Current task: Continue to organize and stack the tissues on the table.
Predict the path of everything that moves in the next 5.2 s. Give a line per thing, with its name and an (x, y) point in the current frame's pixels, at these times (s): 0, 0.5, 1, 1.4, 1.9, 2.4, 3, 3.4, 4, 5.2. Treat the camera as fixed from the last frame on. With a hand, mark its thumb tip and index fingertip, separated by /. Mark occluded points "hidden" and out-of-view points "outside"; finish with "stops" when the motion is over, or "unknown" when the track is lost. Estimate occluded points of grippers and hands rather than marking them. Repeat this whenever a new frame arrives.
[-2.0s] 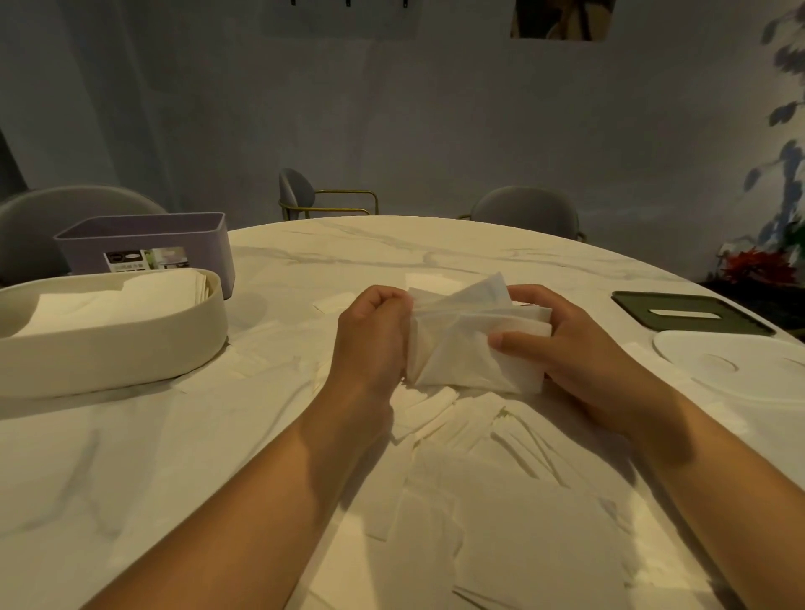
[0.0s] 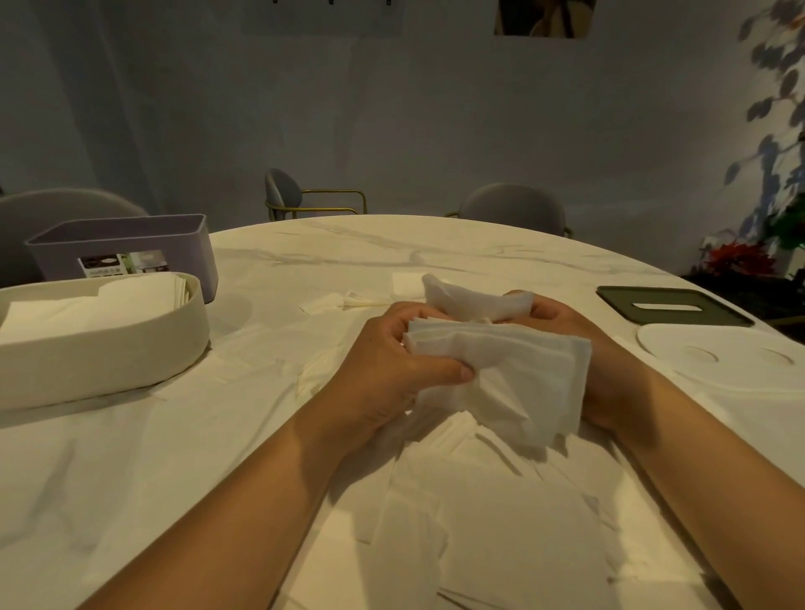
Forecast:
stack of white tissues: (501, 375) (505, 385) (518, 409) (468, 356) (460, 359) (444, 340) (454, 344) (456, 330) (418, 362) (428, 364)
white folded tissue: hidden (518, 293) (483, 297) (474, 299) hidden hidden hidden hidden hidden hidden
left hand: (481, 378)/(465, 324) (471, 385)/(463, 350) (482, 399)/(498, 354) (441, 361)/(453, 314) (438, 373)/(429, 327) (426, 321)/(387, 262) (449, 334)/(424, 275) (432, 318)/(399, 252) (401, 363)/(404, 289) (417, 356)/(413, 316)

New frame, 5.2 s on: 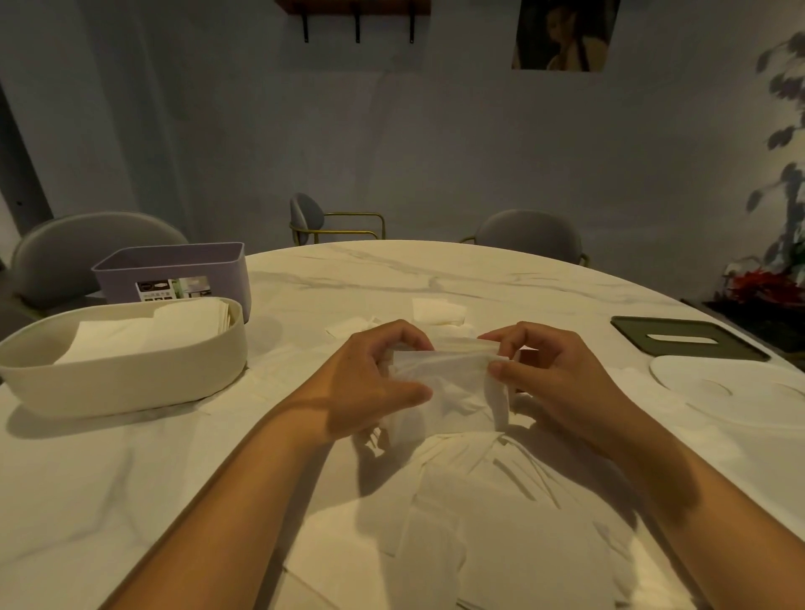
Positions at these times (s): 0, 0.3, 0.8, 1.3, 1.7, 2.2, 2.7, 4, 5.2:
stack of white tissues: (448, 390) (451, 381) (452, 380) (454, 381) (454, 379) (449, 377) (486, 422) (460, 380) (460, 387)
white folded tissue: hidden hidden hidden hidden (497, 338) (562, 338) (476, 345) hidden hidden
left hand: (438, 383)/(436, 347) (431, 372)/(411, 289) (424, 386)/(427, 315) (433, 383)/(429, 317) (433, 383)/(429, 318) (443, 376)/(430, 305) (460, 435)/(449, 383) (447, 371)/(417, 304) (452, 378)/(438, 337)
right hand: (484, 362)/(492, 363) (477, 376)/(487, 326) (508, 353)/(507, 351) (512, 346)/(504, 350) (509, 342)/(502, 338) (592, 322)/(593, 320) (494, 356)/(474, 355) (482, 369)/(478, 330) (488, 354)/(493, 349)

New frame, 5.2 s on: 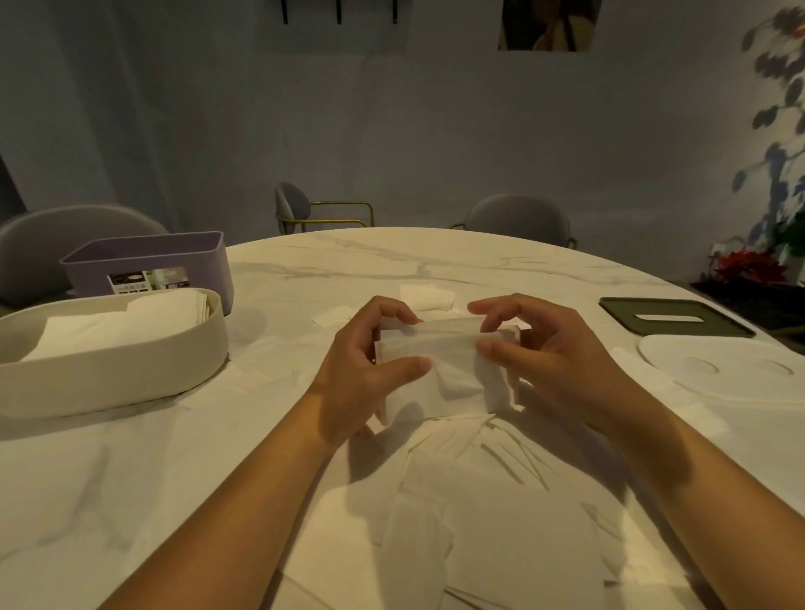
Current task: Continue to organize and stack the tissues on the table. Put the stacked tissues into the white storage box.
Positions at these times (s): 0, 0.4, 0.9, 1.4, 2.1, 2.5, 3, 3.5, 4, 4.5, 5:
stack of white tissues: (447, 371) (450, 372) (457, 352) (490, 382) (387, 342) (154, 311) (83, 268) (59, 320) (64, 324) (61, 331) (80, 331)
left hand: (437, 362)/(422, 320) (423, 348)/(416, 326) (448, 351)/(407, 278) (483, 367)/(493, 365) (394, 312)/(371, 283) (134, 279)/(127, 241) outside outside (40, 340)/(50, 312) (40, 351)/(77, 306) (50, 349)/(94, 311)
right hand: (475, 337)/(480, 332) (480, 339)/(491, 332) (483, 322)/(490, 289) (492, 299)/(507, 275) (377, 323)/(371, 335) (131, 309)/(180, 294) (86, 261)/(104, 243) (52, 319)/(95, 308) (76, 329)/(107, 337) (60, 354)/(68, 311) (94, 310)/(94, 279)

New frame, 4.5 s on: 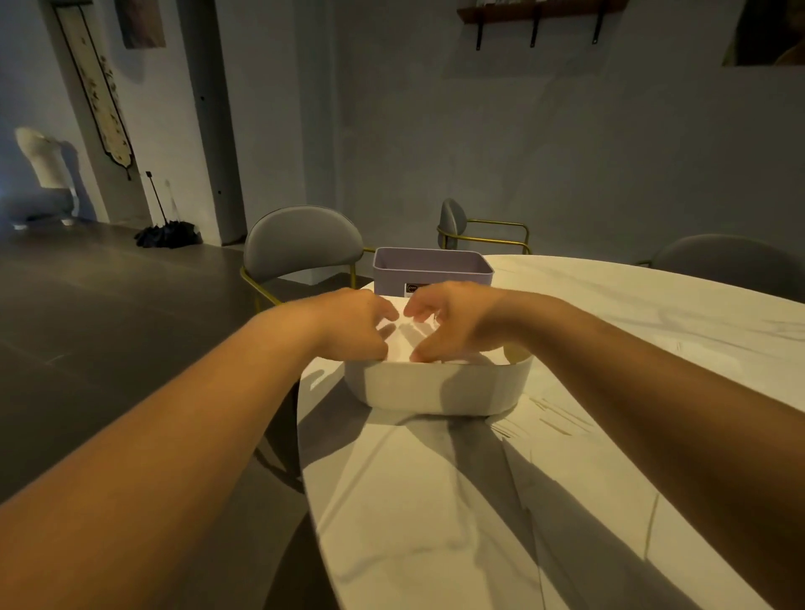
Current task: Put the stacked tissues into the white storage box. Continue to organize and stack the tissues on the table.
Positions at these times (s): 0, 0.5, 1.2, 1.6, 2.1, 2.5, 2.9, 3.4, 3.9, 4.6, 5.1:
stack of white tissues: hidden hidden (767, 412) (798, 427) outside outside outside outside (693, 416) (704, 422) (731, 432)
left hand: (389, 349)/(403, 312) (388, 348)/(407, 317) (752, 427)/(731, 411) (751, 438)/(727, 426) (725, 435)/(742, 430) outside outside outside (680, 374)/(693, 367) (694, 368)/(686, 369) (707, 372)/(721, 387)
right hand: (407, 357)/(398, 315) (428, 320)/(420, 290) outside/(795, 411) outside outside outside outside outside outside outside outside

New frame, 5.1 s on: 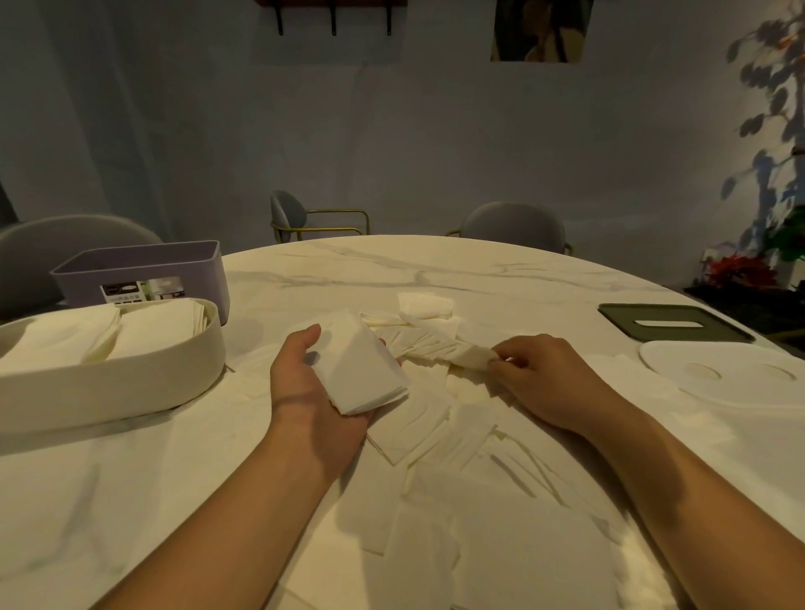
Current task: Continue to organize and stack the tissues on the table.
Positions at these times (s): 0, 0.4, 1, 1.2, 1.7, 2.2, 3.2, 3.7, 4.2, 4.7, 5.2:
stack of white tissues: (355, 363) (361, 360) (393, 388) (346, 352) (303, 343) (307, 344) (337, 351) (397, 384) (385, 376) (408, 394) (393, 398)
white folded tissue: (472, 355) (524, 321) (395, 357) hidden hidden hidden hidden hidden hidden hidden hidden
white folded tissues: (410, 420) (410, 420) (410, 420) (410, 420) (385, 406) (390, 416) (479, 341) (423, 365) (407, 376) (493, 313) (411, 397)
left hand: (327, 316)/(342, 327) (327, 312)/(349, 317) (367, 323)/(411, 328) (318, 318)/(346, 324) (256, 300)/(282, 299) (254, 294)/(284, 300) (298, 301)/(318, 314) (360, 315)/(397, 325) (347, 322)/(399, 327) (364, 338)/(408, 339) (364, 328)/(433, 343)
right hand: (489, 357)/(477, 370) (560, 297)/(561, 296) (419, 377)/(386, 371) (430, 372)/(415, 338) (412, 408)/(387, 391) (415, 392)/(403, 366) (487, 337)/(499, 315) (422, 361)/(410, 342) (416, 366)/(385, 362) (532, 281)/(529, 291) (414, 366)/(386, 361)

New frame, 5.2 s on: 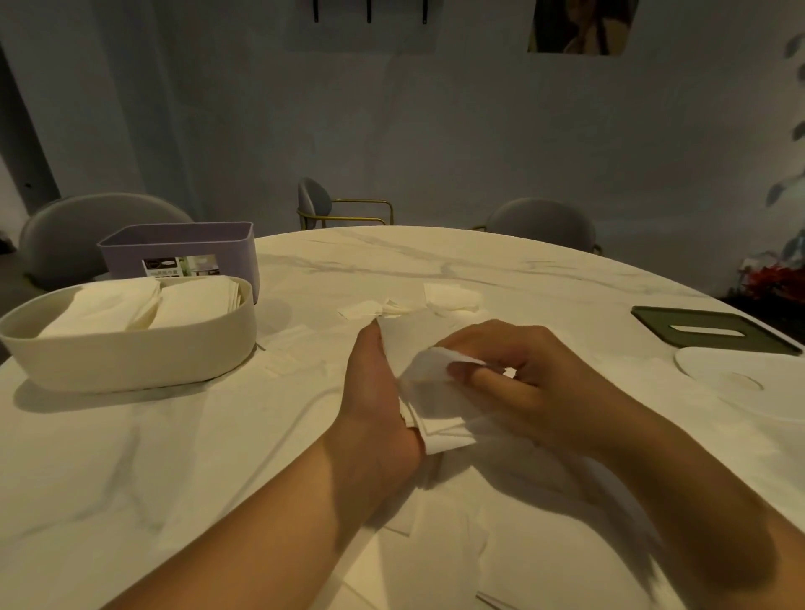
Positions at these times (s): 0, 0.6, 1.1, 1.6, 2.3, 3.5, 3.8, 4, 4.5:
stack of white tissues: (423, 384) (446, 385) (430, 384) (377, 347) (381, 351) (393, 356) (402, 356) (430, 364) (419, 363)
white folded tissues: (443, 384) (533, 282) (450, 365) hidden hidden hidden hidden hidden hidden
white folded tissue: hidden hidden hidden (533, 348) (538, 321) (572, 298) (609, 294) (527, 300) (528, 320)
left hand: (396, 312)/(466, 331) (409, 330)/(442, 332) (408, 310)/(458, 330) (359, 324)/(370, 311) (366, 328)/(372, 319) (377, 331)/(382, 327) (384, 324)/(397, 314) (409, 333)/(424, 324) (400, 337)/(410, 319)
right hand: (447, 353)/(418, 346) (553, 268)/(549, 262) (439, 373)/(420, 359) (558, 360)/(556, 374) (542, 312)/(563, 296) (576, 304)/(556, 294) (612, 300)/(598, 294) (559, 285)/(542, 289) (558, 317)/(548, 327)

